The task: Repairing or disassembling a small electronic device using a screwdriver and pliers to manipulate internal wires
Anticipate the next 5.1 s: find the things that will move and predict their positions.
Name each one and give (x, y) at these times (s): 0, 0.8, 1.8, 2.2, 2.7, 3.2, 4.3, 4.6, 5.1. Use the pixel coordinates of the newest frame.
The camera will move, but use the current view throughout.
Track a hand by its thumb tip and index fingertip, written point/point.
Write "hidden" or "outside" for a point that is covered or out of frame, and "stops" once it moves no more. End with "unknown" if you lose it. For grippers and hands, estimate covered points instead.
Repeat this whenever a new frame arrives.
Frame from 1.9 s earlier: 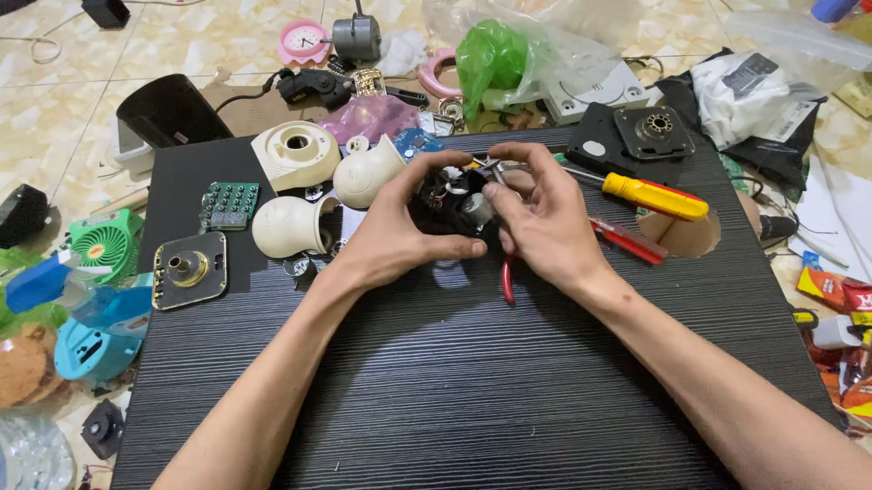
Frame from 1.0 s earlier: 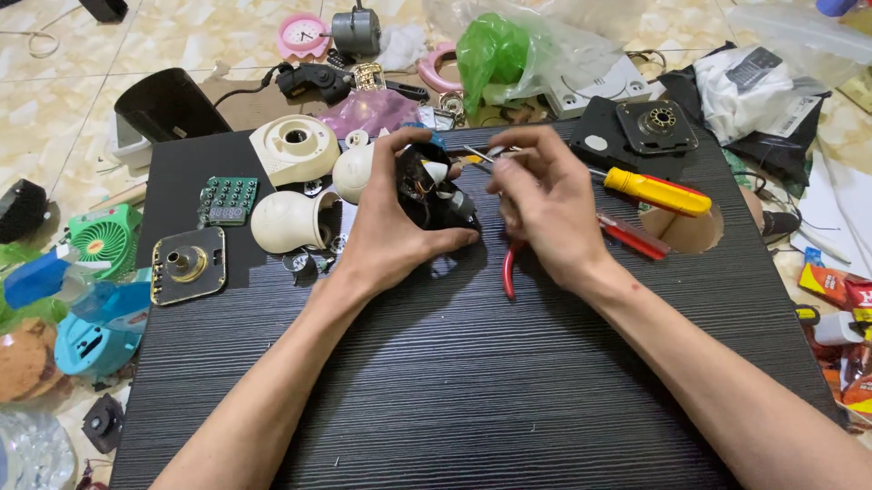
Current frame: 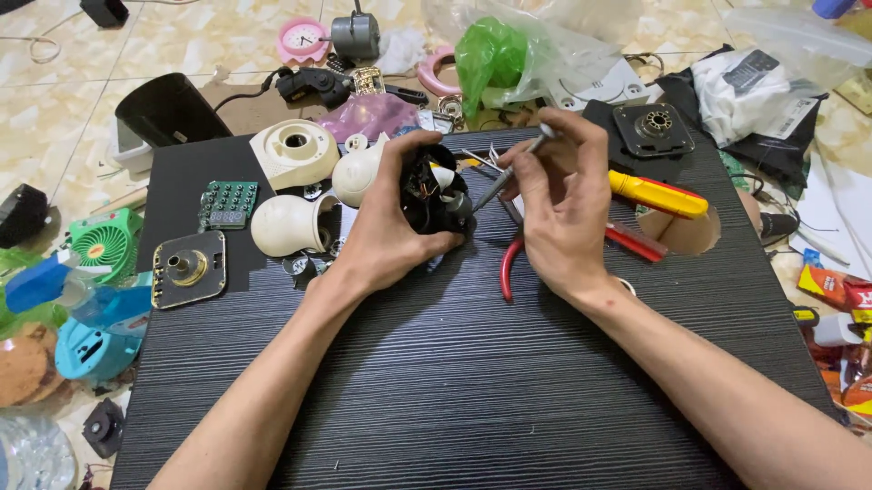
black rounded camera housing with motor and wires: (433, 191) (432, 191) (424, 187) (429, 185) (433, 183) (436, 183) (450, 186) (449, 189) (459, 193)
slim silver precision screwdriver: (505, 177) (500, 184) (507, 177) (512, 177) (520, 172) (535, 166) (540, 156) (531, 161) (526, 173)
left hand: (459, 237)/(436, 130) (458, 240)/(430, 137) (445, 238)/(394, 140) (477, 227)/(424, 114) (485, 213)/(409, 138) (488, 208)/(432, 153) (491, 221)/(432, 148) (490, 223)/(430, 148) (487, 220)/(430, 138)
right hand: (521, 150)/(544, 111) (517, 167)/(540, 125) (540, 152)/(563, 118) (541, 154)/(557, 127) (546, 152)/(567, 127) (573, 150)/(595, 133) (539, 146)/(605, 105) (532, 155)/(588, 111) (525, 170)/(577, 126)

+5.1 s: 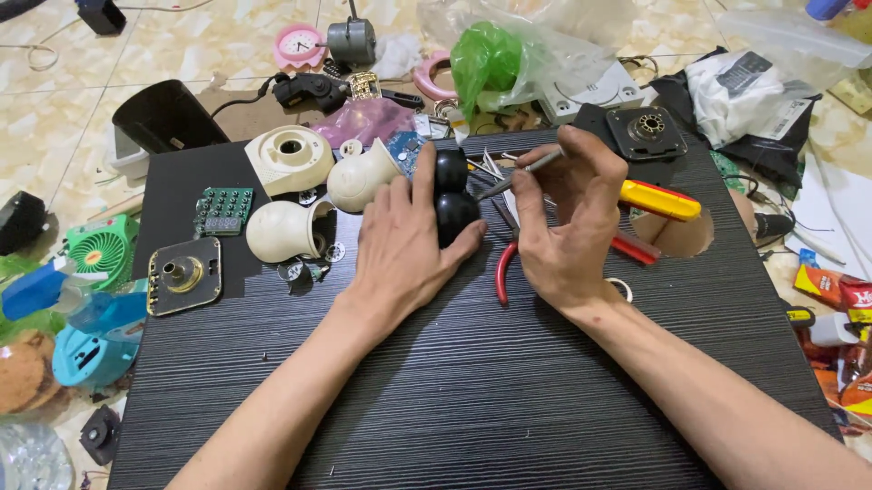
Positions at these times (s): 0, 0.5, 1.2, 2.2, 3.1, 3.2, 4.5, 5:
slim silver precision screwdriver: (519, 174) (518, 175) (505, 169) (493, 149) (505, 166) (506, 166) (484, 168) (482, 166)
left hand: (482, 222)/(425, 141) (481, 226)/(425, 141) (479, 227)/(430, 142) (477, 241)/(439, 210) (465, 244)/(461, 189) (465, 243)/(462, 189) (458, 241)/(450, 194) (456, 241)/(450, 194)
right hand: (518, 172)/(569, 128) (516, 171)/(560, 129) (495, 170)/(533, 119) (471, 162)/(500, 103) (491, 170)/(542, 112) (488, 172)/(539, 116) (472, 184)/(494, 134) (461, 189)/(496, 127)

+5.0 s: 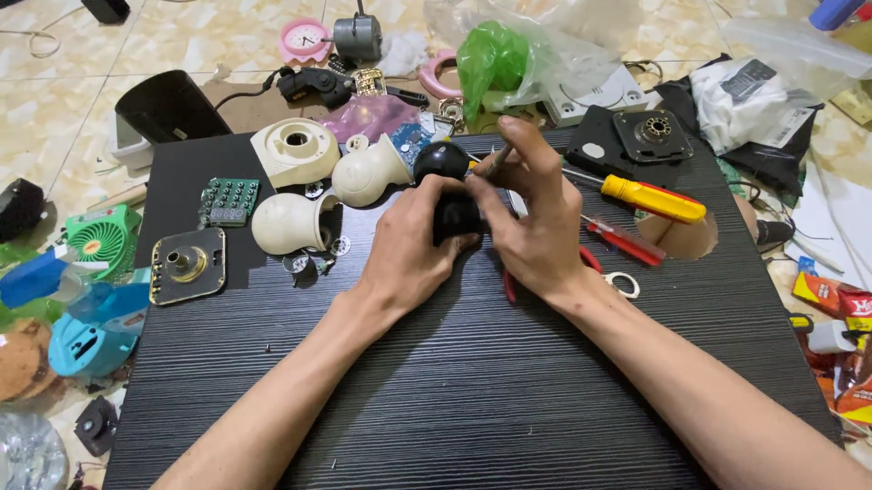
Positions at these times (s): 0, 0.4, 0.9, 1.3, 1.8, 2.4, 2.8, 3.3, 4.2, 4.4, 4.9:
slim silver precision screwdriver: (492, 163) (507, 158) (503, 159) (502, 156) (539, 161) (529, 176) (516, 178) (502, 178) stops
right hand: (470, 186)/(507, 125) (490, 178)/(533, 112) (489, 174)/(530, 111) (482, 173)/(518, 106) (512, 176)/(579, 101) (505, 194)/(561, 128) (495, 196)/(542, 136) (484, 199)/(516, 138) (486, 205)/(501, 138) (477, 201)/(510, 130) (480, 194)/(510, 125)

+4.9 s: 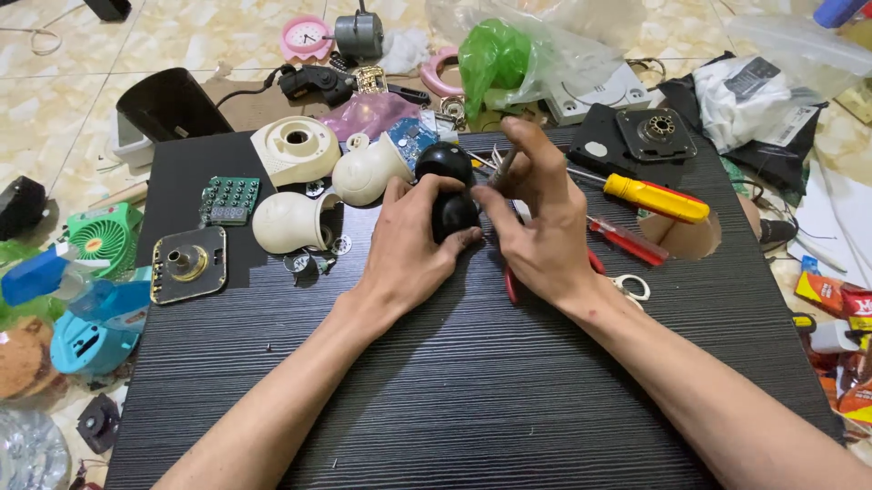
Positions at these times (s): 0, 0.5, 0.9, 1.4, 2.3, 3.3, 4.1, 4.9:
slim silver precision screwdriver: (500, 173) (502, 175) (500, 173) (501, 176) (502, 178) (544, 156) (517, 171) (517, 183)
right hand: (480, 193)/(510, 124) (493, 200)/(520, 120) (478, 201)/(513, 123) (493, 203)/(515, 129) (492, 203)/(516, 132) (528, 177)/(598, 92) (493, 197)/(541, 124) (501, 202)/(548, 138)

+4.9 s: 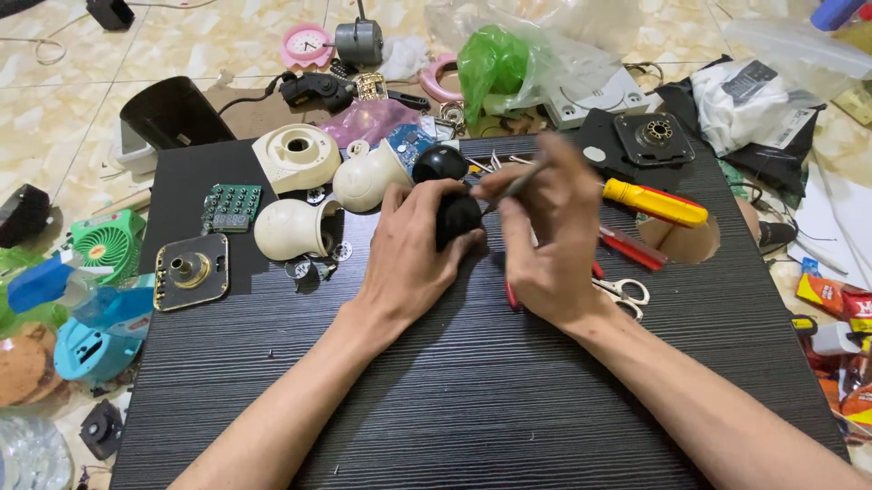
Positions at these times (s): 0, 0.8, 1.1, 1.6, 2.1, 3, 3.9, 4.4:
slim silver precision screwdriver: (515, 185) (483, 181) (471, 191) (502, 166) (528, 174) (517, 176) (503, 176) (507, 183)
left hand: (474, 238)/(457, 188) (463, 217)/(452, 161) (447, 213)/(451, 158) (475, 219)/(447, 157) (468, 235)/(456, 184) (468, 235)/(457, 182) (471, 237)/(463, 183) (470, 238)/(462, 187)
right hand: (499, 204)/(545, 141) (477, 204)/(474, 179) (463, 215)/(462, 189) (501, 177)/(480, 183) (520, 160)/(540, 134) (493, 185)/(522, 149) (485, 187)/(524, 134) (491, 194)/(533, 135)

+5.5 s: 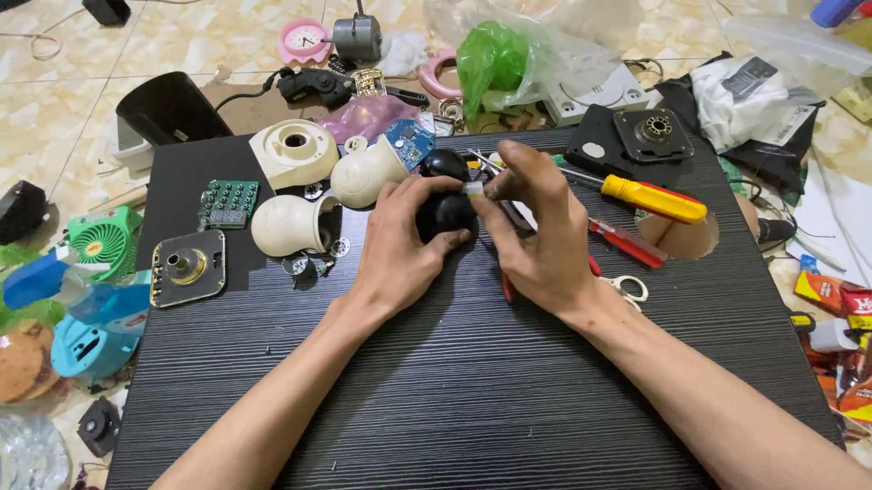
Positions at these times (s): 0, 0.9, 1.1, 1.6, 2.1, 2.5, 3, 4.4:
black rounded camera housing with motor and wires: (446, 201) (444, 199) (444, 194) (440, 179) (433, 183) (449, 181) (439, 203) (439, 201)
slim silver precision screwdriver: (496, 184) (491, 190) (507, 174) (534, 160) (488, 181) (459, 177) (456, 216) (510, 185)
left hand: (465, 236)/(461, 186) (467, 233)/(459, 180) (468, 227)/(452, 176) (446, 189)/(426, 156) (395, 173)/(407, 153) (424, 202)/(418, 171) (413, 234)/(417, 172) (469, 234)/(441, 186)
right hand: (482, 195)/(508, 136) (469, 205)/(504, 132) (488, 189)/(537, 114) (508, 183)/(574, 97) (443, 224)/(463, 185) (456, 217)/(465, 186) (474, 233)/(463, 218) (478, 187)/(480, 185)

